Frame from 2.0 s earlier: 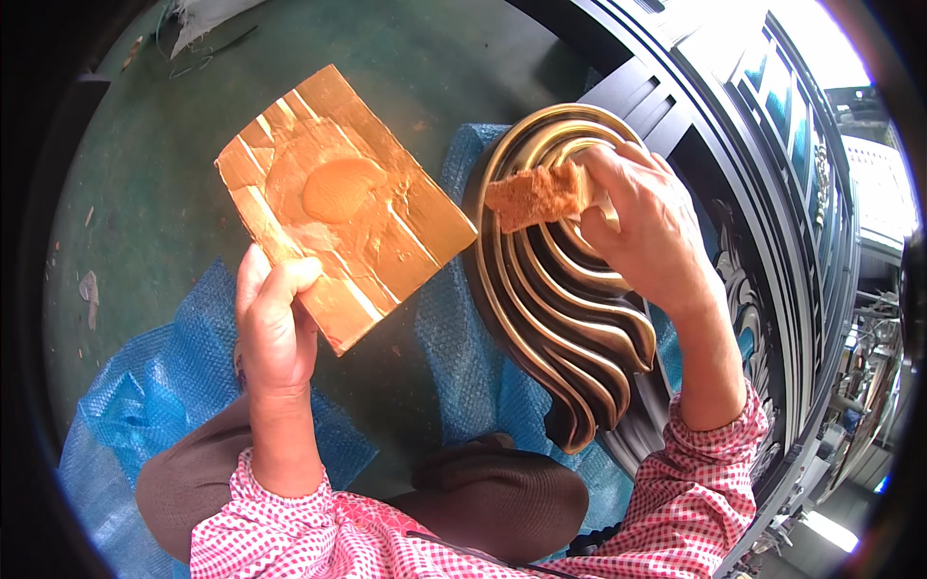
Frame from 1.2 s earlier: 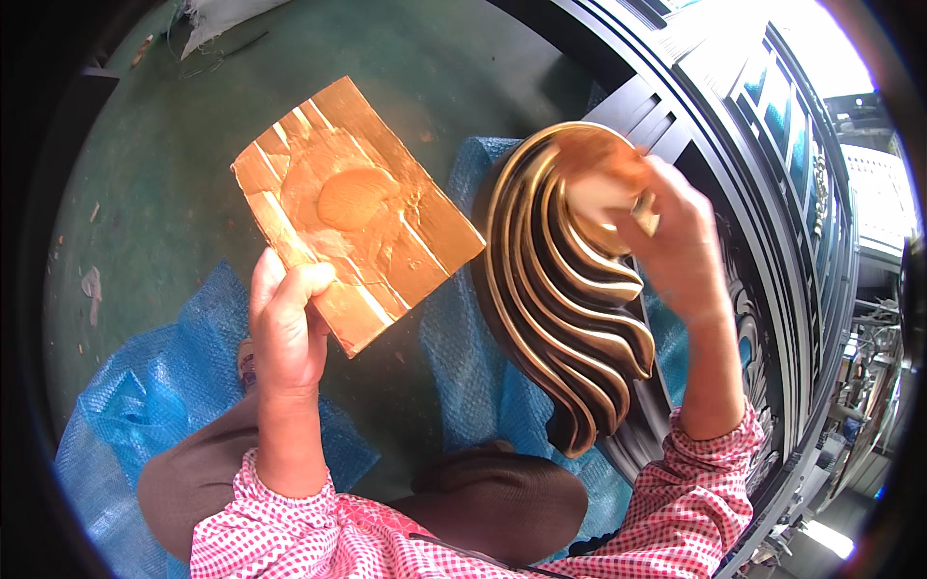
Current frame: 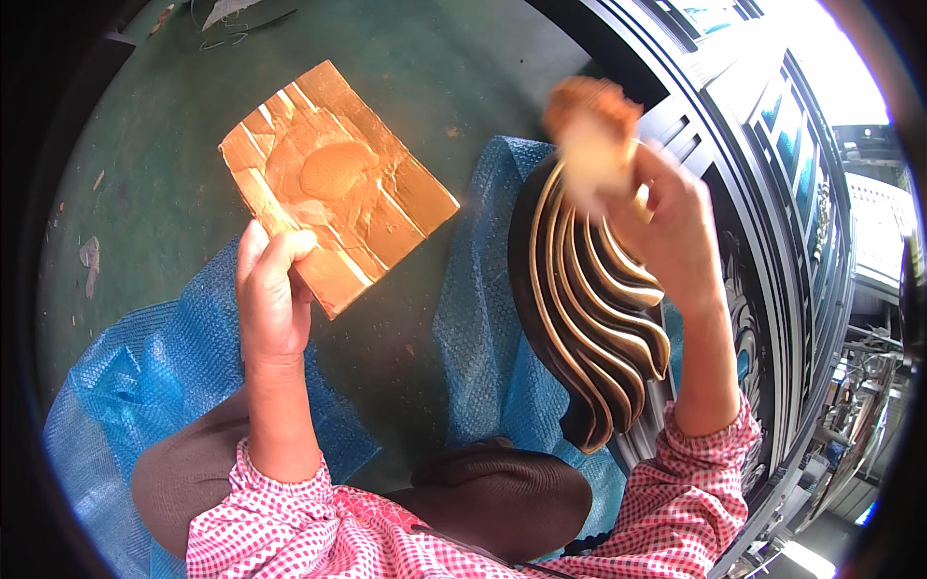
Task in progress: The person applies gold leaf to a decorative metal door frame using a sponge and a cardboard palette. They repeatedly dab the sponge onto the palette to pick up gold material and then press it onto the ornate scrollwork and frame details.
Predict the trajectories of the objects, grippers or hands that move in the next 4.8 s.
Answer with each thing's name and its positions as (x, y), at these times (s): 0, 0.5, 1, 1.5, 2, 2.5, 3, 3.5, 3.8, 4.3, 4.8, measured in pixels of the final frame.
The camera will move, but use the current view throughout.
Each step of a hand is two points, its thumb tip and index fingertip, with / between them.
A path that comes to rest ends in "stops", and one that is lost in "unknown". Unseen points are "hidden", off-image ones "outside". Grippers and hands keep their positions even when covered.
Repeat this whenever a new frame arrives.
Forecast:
gold-painted cardboard palette: (335, 187) (339, 179) (339, 180) (340, 188) (348, 188) (338, 194) (347, 220) (445, 278) (457, 275) (439, 256) (354, 207)
paint-stained sponge: (594, 142) (560, 155) (538, 249) (644, 221) (539, 279) (531, 293) (621, 318) (615, 273) (577, 285) (549, 357) (654, 310)
left hand: (300, 234)/(299, 205) (302, 226)/(299, 194) (298, 227)/(303, 190) (299, 230)/(296, 200) (302, 232)/(304, 199) (293, 240)/(296, 199) (298, 268)/(302, 232) (401, 326)/(395, 298) (413, 332)/(416, 300) (398, 318)/(395, 284) (303, 266)/(311, 214)
right hand: (605, 191)/(624, 181) (580, 197)/(597, 182) (575, 282)/(593, 264) (632, 269)/(649, 262) (560, 318)/(580, 294) (561, 315)/(572, 287) (611, 329)/(615, 304) (570, 319)/(598, 267) (565, 325)/(589, 293) (554, 361)/(564, 324) (638, 330)/(651, 303)

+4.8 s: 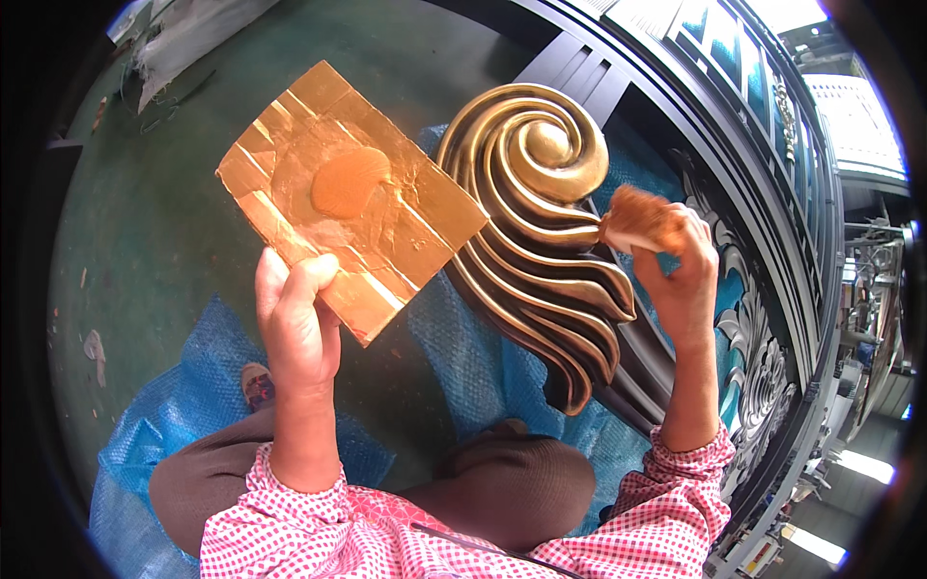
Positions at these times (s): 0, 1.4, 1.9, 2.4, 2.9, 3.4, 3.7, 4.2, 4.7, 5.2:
gold-painted cardboard palette: (349, 200) (338, 201) (338, 196) (339, 203) (327, 197) (333, 203) (332, 202) (335, 201) (336, 195) (324, 199)
paint-stained sponge: (642, 223) (670, 242) (635, 270) (681, 311) (629, 310) (667, 328) (668, 327) (650, 337) (575, 310) (649, 295)
left hand: (315, 261)/(311, 218) (306, 253)/(302, 218) (301, 250)/(299, 216) (301, 248)/(297, 220) (287, 245)/(288, 208) (296, 247)/(296, 214) (295, 250)/(295, 214) (298, 249)/(300, 216) (301, 241)/(299, 217) (287, 242)/(286, 217)
right hand: (633, 247)/(636, 217) (635, 267)/(646, 238) (631, 292)/(645, 268) (663, 329)/(679, 305) (624, 319)/(637, 293) (630, 332)/(654, 305) (637, 332)/(660, 306) (623, 337)/(647, 301) (576, 300)/(581, 267) (637, 312)/(648, 287)

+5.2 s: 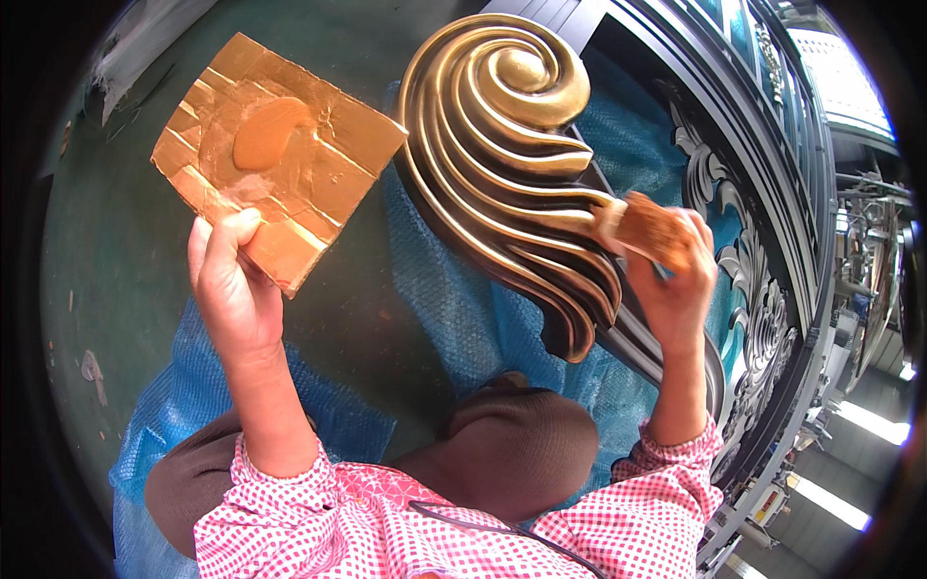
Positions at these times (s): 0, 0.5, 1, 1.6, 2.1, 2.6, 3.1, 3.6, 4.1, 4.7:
paint-stained sponge: (643, 232) (645, 285) (649, 344) (598, 329) (568, 151) (587, 140) (578, 114) (534, 79) (504, 74) (557, 154)
left hand: (240, 211)/(238, 186) (247, 208)/(245, 189) (244, 211)/(242, 193) (250, 209)/(251, 188) (248, 213)/(241, 187) (256, 204)/(245, 180) (257, 204)/(247, 185) (257, 204)/(248, 185) (261, 211)/(254, 177) (252, 214)/(242, 200)
right hand: (631, 250)/(641, 222) (626, 307)/(644, 269) (624, 354)/(641, 327) (578, 335)/(598, 303) (548, 195)/(564, 165) (564, 186)/(578, 150) (568, 158)/(581, 123) (537, 119)/(547, 94) (522, 118)/(551, 106) (571, 190)/(579, 159)

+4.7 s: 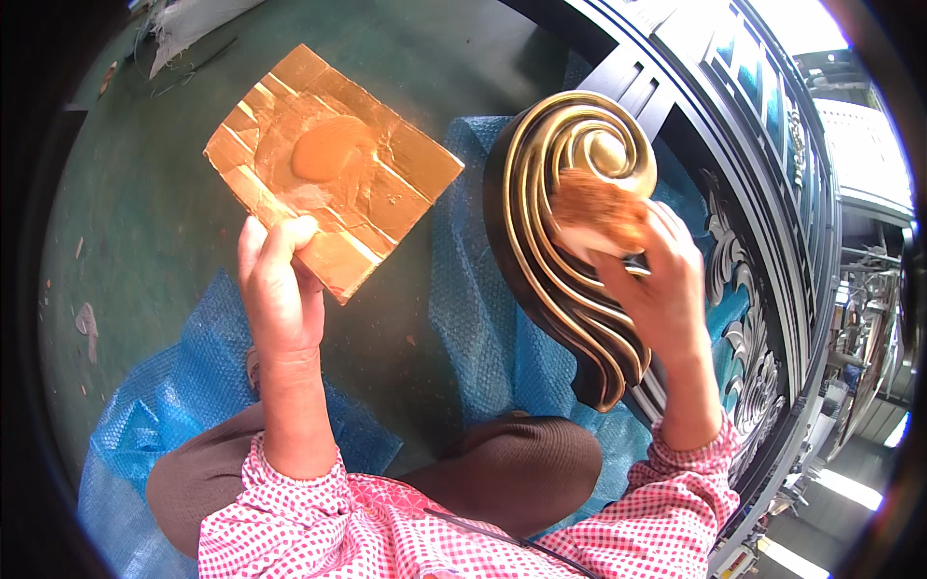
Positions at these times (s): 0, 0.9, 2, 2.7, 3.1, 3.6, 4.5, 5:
paint-stained sponge: (597, 217) (662, 206) (581, 107) (613, 101) (631, 77) (566, 75) (554, 70) (601, 82)
left hand: (299, 219)/(289, 202) (295, 229)/(288, 197) (294, 226)/(293, 188) (308, 233)/(304, 196) (306, 233)/(300, 194) (307, 234)/(296, 208) (307, 229)/(302, 197) (319, 229)/(313, 192)
right hand: (603, 253)/(616, 226) (646, 240)/(667, 229) (584, 156)/(609, 150) (629, 137)/(641, 128) (620, 113)/(639, 120) (580, 112)/(597, 122) (567, 110)/(584, 122) (603, 131)/(624, 138)

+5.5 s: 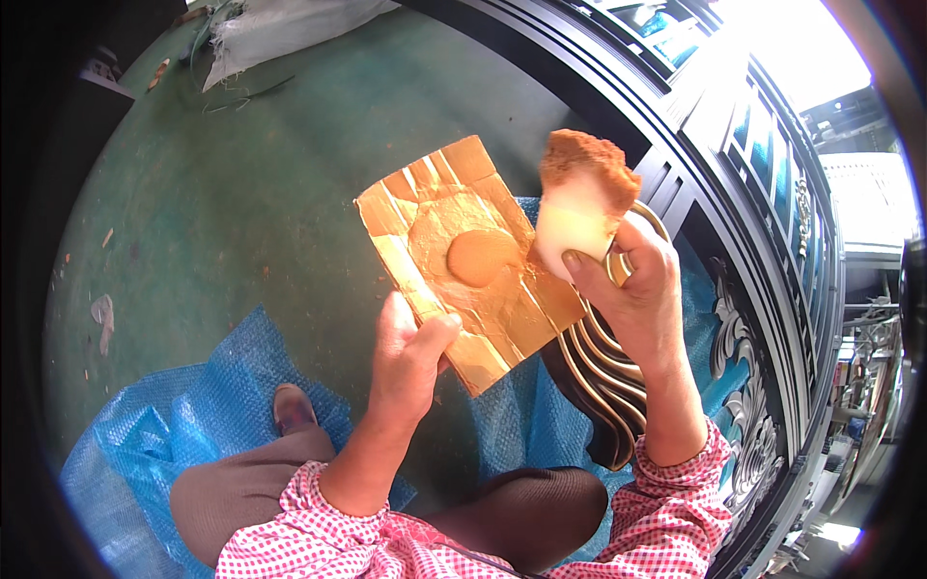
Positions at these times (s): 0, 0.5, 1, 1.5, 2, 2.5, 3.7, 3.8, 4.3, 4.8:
gold-painted cardboard palette: (471, 263) (459, 259) (434, 249) (421, 243) (411, 241) (400, 237) (393, 235) (390, 234) (389, 234) (381, 234)
paint-stained sponge: (584, 200) (544, 227) (673, 184) (587, 189) (622, 165) (561, 199) (563, 192) (548, 214) (638, 168) (557, 195)
left hand: (451, 317)/(439, 291) (443, 312)/(433, 281) (414, 301)/(403, 266) (402, 296)/(392, 262) (391, 292)/(383, 260) (380, 285)/(374, 254) (371, 281)/(366, 251) (370, 282)/(365, 252) (369, 283)/(363, 251) (360, 282)/(355, 249)
right hand: (566, 261)/(590, 249) (562, 271)/(587, 266) (661, 206)/(667, 212) (595, 224)/(613, 225) (624, 200)/(643, 202) (587, 233)/(597, 218) (589, 223)/(602, 223) (574, 246)/(589, 244) (629, 204)/(648, 210) (579, 225)/(594, 219)

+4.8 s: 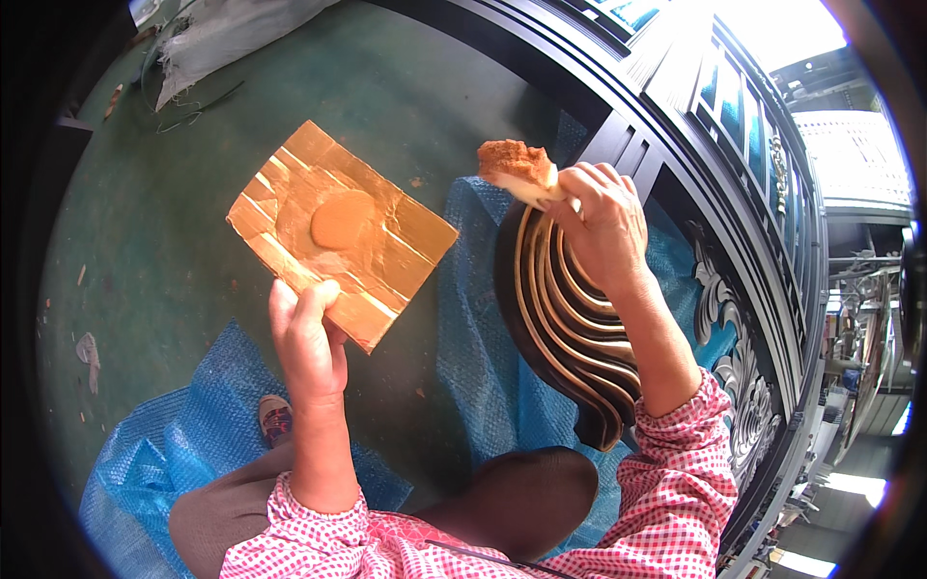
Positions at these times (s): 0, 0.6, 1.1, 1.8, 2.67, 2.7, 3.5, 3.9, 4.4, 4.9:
gold-painted cardboard palette: (340, 234) (334, 230) (334, 233) (332, 232) (322, 229) (323, 228) (326, 228) (335, 227) (344, 229) (353, 227)
paint-stained sponge: (521, 172) (559, 154) (621, 124) (567, 139) (602, 138) (585, 142) (502, 215) (606, 138) (634, 152) (626, 141)
left hand: (324, 287)/(316, 253) (317, 282)/(308, 250) (316, 283)/(308, 253) (315, 282)/(308, 253) (310, 275)/(296, 256) (308, 275)/(294, 257) (309, 277)/(301, 247) (314, 279)/(306, 249) (324, 281)/(314, 248) (332, 279)/(321, 246)
right hand: (548, 202)/(563, 195) (579, 188)/(595, 183) (622, 155)/(640, 166) (571, 185)/(594, 183) (592, 186)/(605, 178) (588, 188)/(604, 177) (544, 243)/(558, 233) (613, 172)/(629, 163) (632, 182)/(651, 177) (635, 174)/(651, 166)

